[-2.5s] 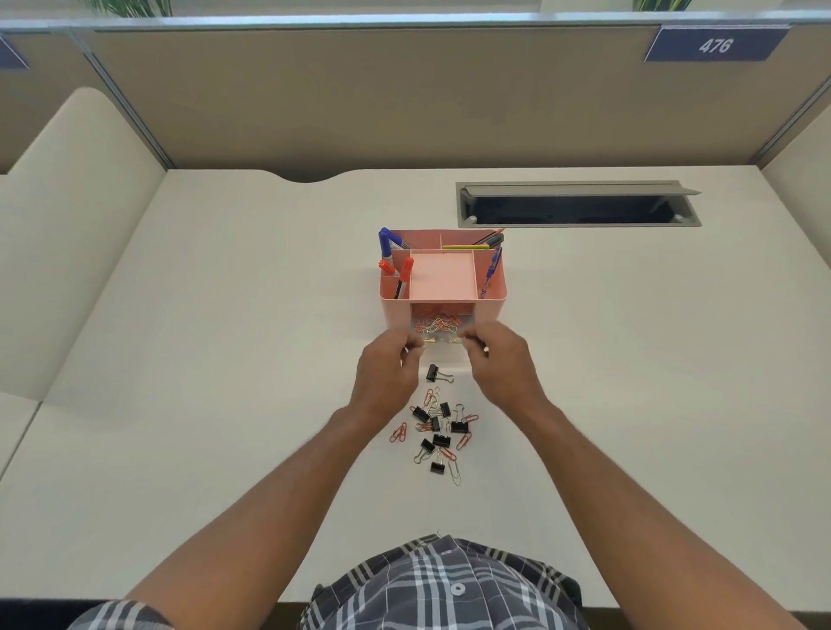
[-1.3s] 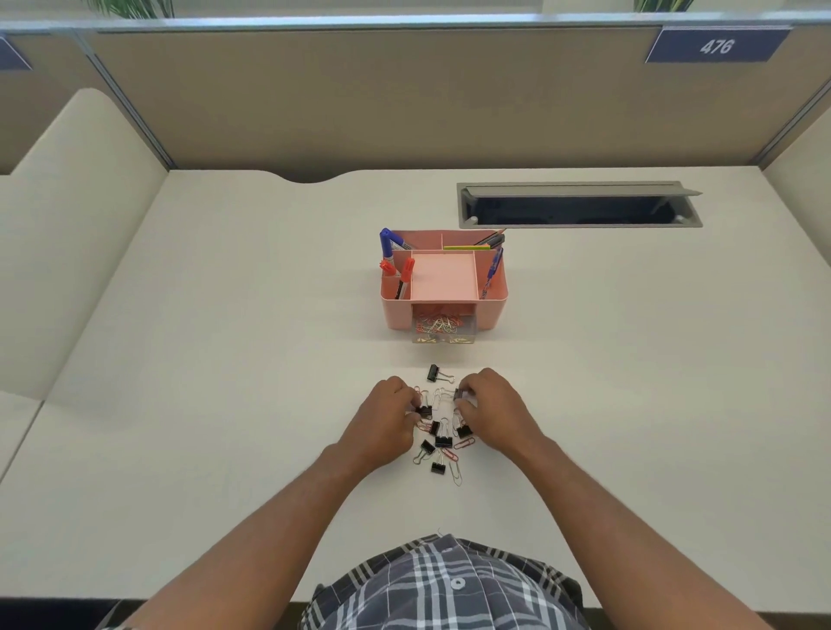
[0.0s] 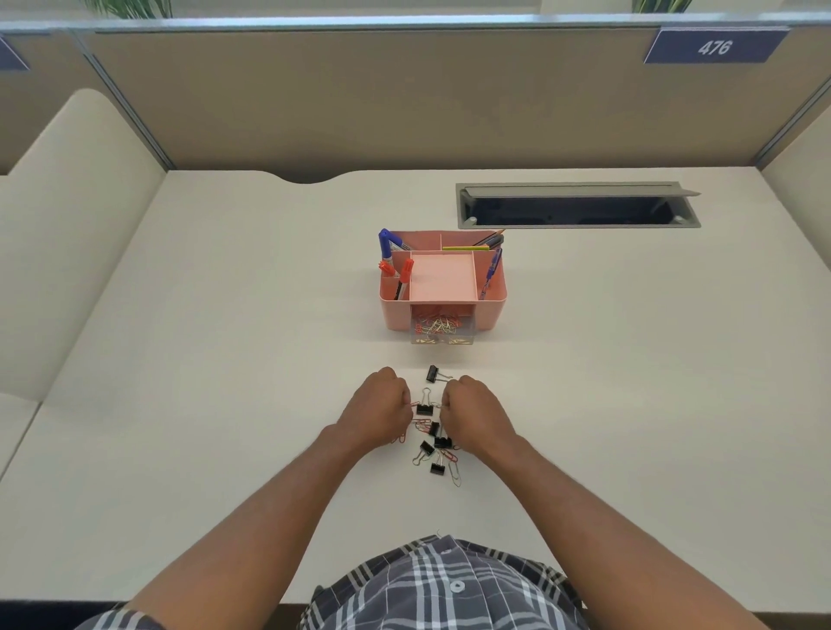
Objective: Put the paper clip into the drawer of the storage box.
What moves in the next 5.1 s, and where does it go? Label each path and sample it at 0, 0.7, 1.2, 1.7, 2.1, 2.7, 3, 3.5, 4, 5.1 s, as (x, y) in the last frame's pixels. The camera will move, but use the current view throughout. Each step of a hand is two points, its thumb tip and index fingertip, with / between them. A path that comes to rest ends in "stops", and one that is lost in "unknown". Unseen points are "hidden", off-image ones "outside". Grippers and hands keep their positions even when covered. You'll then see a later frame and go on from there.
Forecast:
red paper clip: (413, 404) (427, 324) hidden hidden hidden hidden hidden hidden hidden hidden
gold paper clip: (440, 407) (452, 324) hidden hidden hidden hidden hidden hidden hidden hidden
red paper clip: (422, 422) (422, 422) (418, 423) (413, 413) (416, 412) (418, 415) (418, 415) (416, 413) (417, 413) (412, 408)
red paper clip: (464, 419) (464, 419) (464, 419) (464, 419) (464, 419) (464, 419) (464, 419) (464, 419) (464, 419) (457, 400)
left hand: (403, 401)/(404, 407) (420, 323)/(427, 319) (408, 430)/(410, 419) (408, 412)/(408, 417) (409, 413)/(410, 417) (412, 418)/(412, 413) (410, 415)/(412, 415) stops
right hand: (453, 404)/(450, 407) (461, 318)/(450, 319) (460, 415)/(458, 411) (463, 401)/(462, 415) (486, 394)/(475, 399) (460, 412)/(463, 411) (469, 418)/(458, 418) (468, 393)/(456, 388) (462, 400)/(452, 405) (464, 401)/(457, 397)

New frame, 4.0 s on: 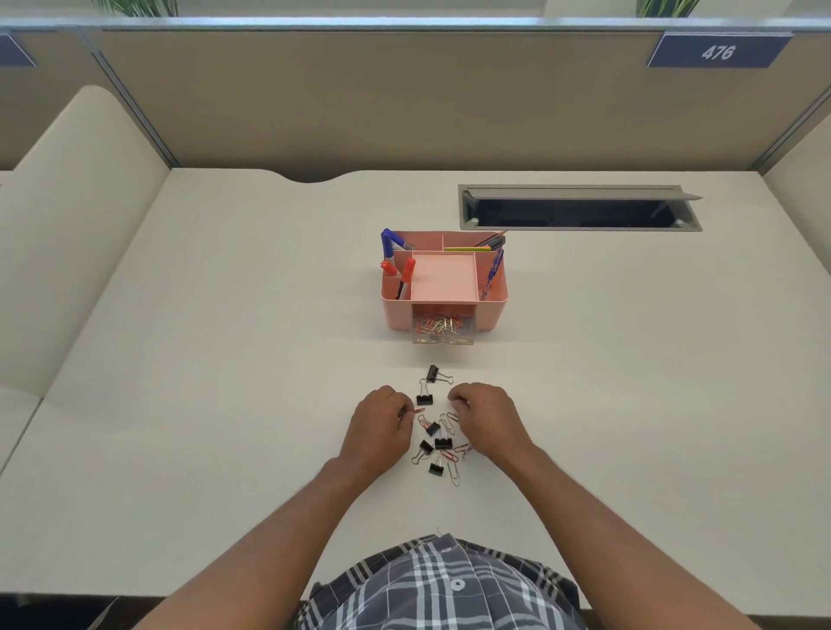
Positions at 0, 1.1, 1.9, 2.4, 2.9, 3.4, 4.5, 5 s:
black binder clip: (434, 429) (434, 429) (434, 429) (434, 429) (433, 428) (454, 411) (455, 410) (462, 409)
red paper clip: (453, 417) (457, 399) hidden hidden hidden hidden hidden hidden
red paper clip: (401, 435) (401, 435) (401, 435) (406, 425) (411, 415) stops
left hand: (407, 412)/(409, 415) (407, 408)/(409, 411) (399, 394)/(410, 385) (418, 420)/(419, 416) (406, 409)/(409, 398) (397, 396)/(407, 386) (408, 422)/(402, 412) (409, 416)/(409, 416)
right hand: (462, 400)/(452, 405) (464, 401)/(457, 397) (458, 381)/(453, 385) (460, 412)/(455, 419) (442, 421)/(435, 422) (460, 391)/(453, 381) (454, 412)/(461, 413) (469, 397)/(473, 394)

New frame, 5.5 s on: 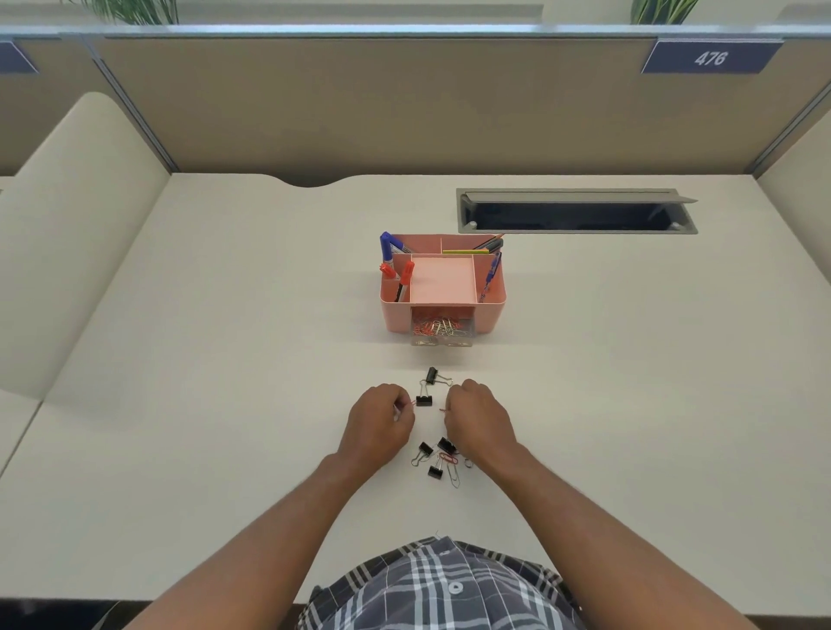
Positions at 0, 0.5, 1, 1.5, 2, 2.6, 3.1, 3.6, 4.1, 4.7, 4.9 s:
black binder clip: (479, 448) (479, 448) (479, 448) hidden hidden hidden hidden (477, 377) (455, 316) (434, 332) (430, 350)
black binder clip: (447, 446) (447, 446) (447, 446) (445, 430) (441, 423) stops
black binder clip: (425, 449) (425, 449) (425, 449) (414, 426) (400, 419) stops
black binder clip: (435, 473) (435, 473) (435, 473) (419, 440) hidden hidden hidden hidden (405, 432) stops
red paper clip: (422, 372) (432, 322) hidden hidden hidden hidden hidden hidden hidden hidden hidden
red paper clip: (444, 410) (453, 320) hidden hidden hidden hidden hidden hidden hidden hidden hidden
red paper clip: (464, 448) (464, 448) (464, 448) (464, 448) (464, 448) (464, 433) (465, 421) (475, 379) (460, 358) (440, 330) (443, 339)
red paper clip: (448, 459) (448, 459) (448, 459) (448, 459) (455, 461) hidden hidden hidden (428, 325) hidden hidden
silver paper clip: (453, 477) (453, 477) (453, 477) (453, 477) (454, 479) hidden hidden (422, 435) stops
left hand: (407, 408)/(407, 411) (424, 318)/(432, 319) (411, 441)/(422, 420) (414, 429)/(417, 426) (453, 475)/(454, 453) (425, 445)/(433, 442) (425, 438)/(421, 442) (412, 389)/(425, 386) (414, 320)/(428, 315) (436, 336)/(437, 335) (432, 348)/(439, 355)
right hand: (461, 409)/(455, 407) (460, 318)/(450, 320) (463, 430)/(455, 419) (462, 429)/(460, 433) (474, 420)/(468, 418) (467, 426)/(465, 425) (480, 417)/(469, 418) (486, 376)/(480, 383) (460, 312)/(449, 309) (452, 325)/(448, 317) (456, 337)/(451, 333)

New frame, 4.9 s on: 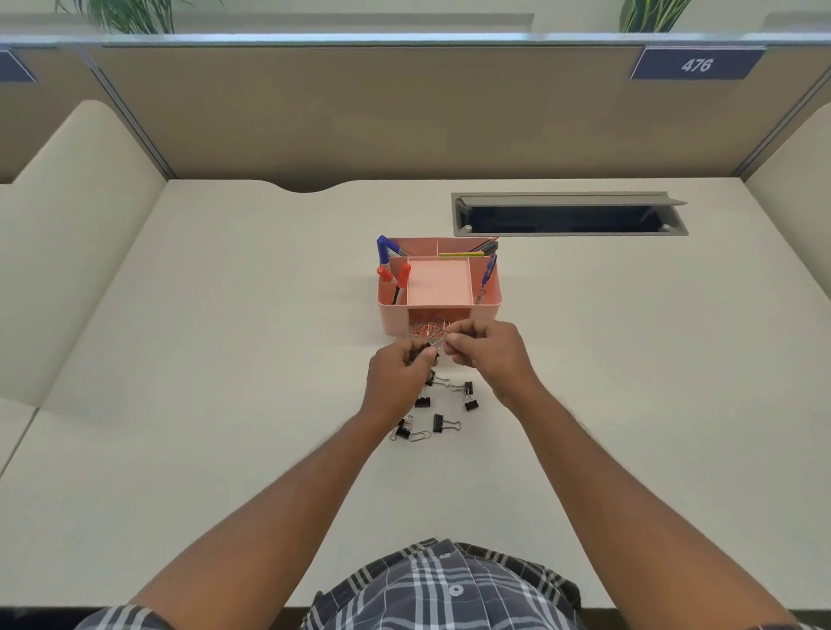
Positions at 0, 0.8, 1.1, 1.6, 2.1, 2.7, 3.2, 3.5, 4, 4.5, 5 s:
black binder clip: (427, 351) (393, 389) stops
black binder clip: (439, 423) (439, 423) (445, 417) (456, 416) stops
black binder clip: (398, 421) (398, 421) (398, 421) (398, 421) (398, 421) (398, 421) (398, 421) (391, 416) (393, 413) (412, 408) (412, 408)
black binder clip: (404, 433) (404, 433) (404, 433) (404, 433) (404, 433) (404, 433) (415, 436) hidden hidden hidden (432, 431)
silver paper clip: (419, 435) (419, 435) (420, 436) (427, 439) (436, 373) hidden hidden hidden hidden hidden hidden
left hand: (429, 349)/(436, 356) (389, 399)/(393, 390) (415, 442)/(412, 435) (422, 433)/(422, 434) (421, 378)/(431, 372) (385, 429)/(392, 410) (374, 421)/(380, 410) (383, 427)/(392, 409) (380, 424)/(389, 404) (375, 420)/(384, 397) (392, 420)/(396, 397)
right hand: (453, 338)/(448, 334) (458, 416)/(454, 416) (467, 415)/(465, 423) (484, 404)/(478, 409) (445, 368)/(437, 369) (452, 371)/(441, 370) (425, 431)/(421, 422) (422, 430)/(427, 432) (417, 419)/(415, 421) (410, 416)/(410, 418) (436, 403)/(435, 408)

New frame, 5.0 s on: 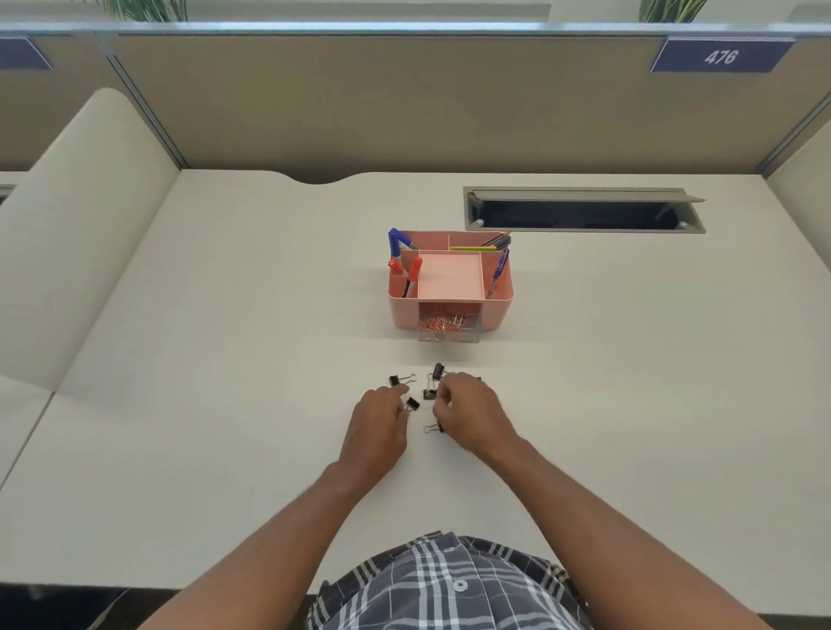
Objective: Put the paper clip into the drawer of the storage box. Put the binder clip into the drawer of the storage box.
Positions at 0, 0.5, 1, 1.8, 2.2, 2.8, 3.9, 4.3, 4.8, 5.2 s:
clear plastic upper drawer: (449, 326) (449, 326) (449, 326) (449, 326) (449, 326) (449, 309) stops
clear plastic lower drawer: hidden hidden hidden hidden hidden (448, 320) (447, 338) stops
left hand: (401, 413)/(405, 390) (405, 406)/(405, 387) (401, 410)/(403, 393) (391, 420)/(422, 389) (427, 341)/(380, 293) (426, 308)/(405, 285) (411, 385)/(415, 372) (402, 393)/(398, 380) (396, 401)/(398, 389) (399, 398)/(396, 389)
right hand: (445, 398)/(443, 402) (470, 317)/(460, 319) (494, 408)/(482, 402) (503, 388)/(486, 375) (470, 340)/(497, 299) (472, 311)/(504, 297) (475, 380)/(453, 347) (455, 375)/(450, 369) (451, 385)/(453, 385) (461, 389)/(459, 389)

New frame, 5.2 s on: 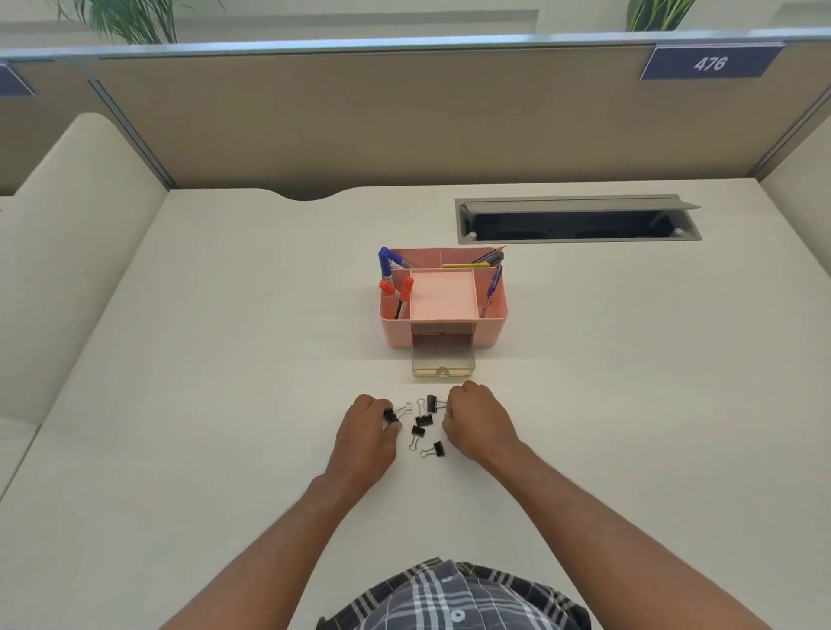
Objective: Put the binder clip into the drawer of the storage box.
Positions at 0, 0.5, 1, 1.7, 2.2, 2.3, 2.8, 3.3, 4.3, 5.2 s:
black binder clip: (432, 404) (439, 404) (447, 346) (444, 358) (444, 358) (444, 358) (444, 358) (444, 358) (444, 358) hidden
black binder clip: (423, 420) (423, 420) (423, 420) (423, 420) (423, 420) (423, 420) (423, 420) (426, 411) (424, 363) hidden
black binder clip: (474, 411) (474, 411) (474, 411) (474, 409) (469, 393) (466, 382) (461, 353) (460, 355) (460, 355) hidden
black binder clip: (488, 431) (488, 431) (488, 431) (488, 431) (488, 431) (488, 431) (488, 431) (481, 425) (464, 362) hidden
black binder clip: (391, 416) (390, 409) (431, 349) (427, 364) (427, 364) (427, 364) (427, 364) (427, 364) hidden hidden
black binder clip: (464, 436) (464, 436) (464, 436) (464, 436) (464, 436) (464, 436) (464, 436) (464, 436) (464, 436) (455, 350)
black binder clip: (418, 431) (418, 431) (418, 431) hidden hidden hidden (441, 353) (429, 353) (429, 353) hidden
black binder clip: (438, 449) (438, 449) (438, 449) (438, 449) (438, 449) (438, 449) (438, 449) (438, 449) (438, 449) (440, 351)
left hand: (394, 422)/(391, 412) (395, 415)/(390, 401) (430, 360)/(428, 353) (427, 425)/(421, 408) (408, 422)/(415, 403) (412, 408)/(415, 385) (437, 360)/(449, 341) (428, 412)/(422, 404) (437, 401)/(439, 384) (434, 355)/(437, 352)
right hand: (457, 411)/(455, 410) (444, 410)/(438, 397) (458, 356)/(445, 341) (477, 414)/(477, 411) (469, 398)/(467, 387) (466, 387)/(464, 376) (464, 353)/(448, 348) (489, 424)/(494, 423) (472, 380)/(466, 384) (456, 353)/(453, 350)

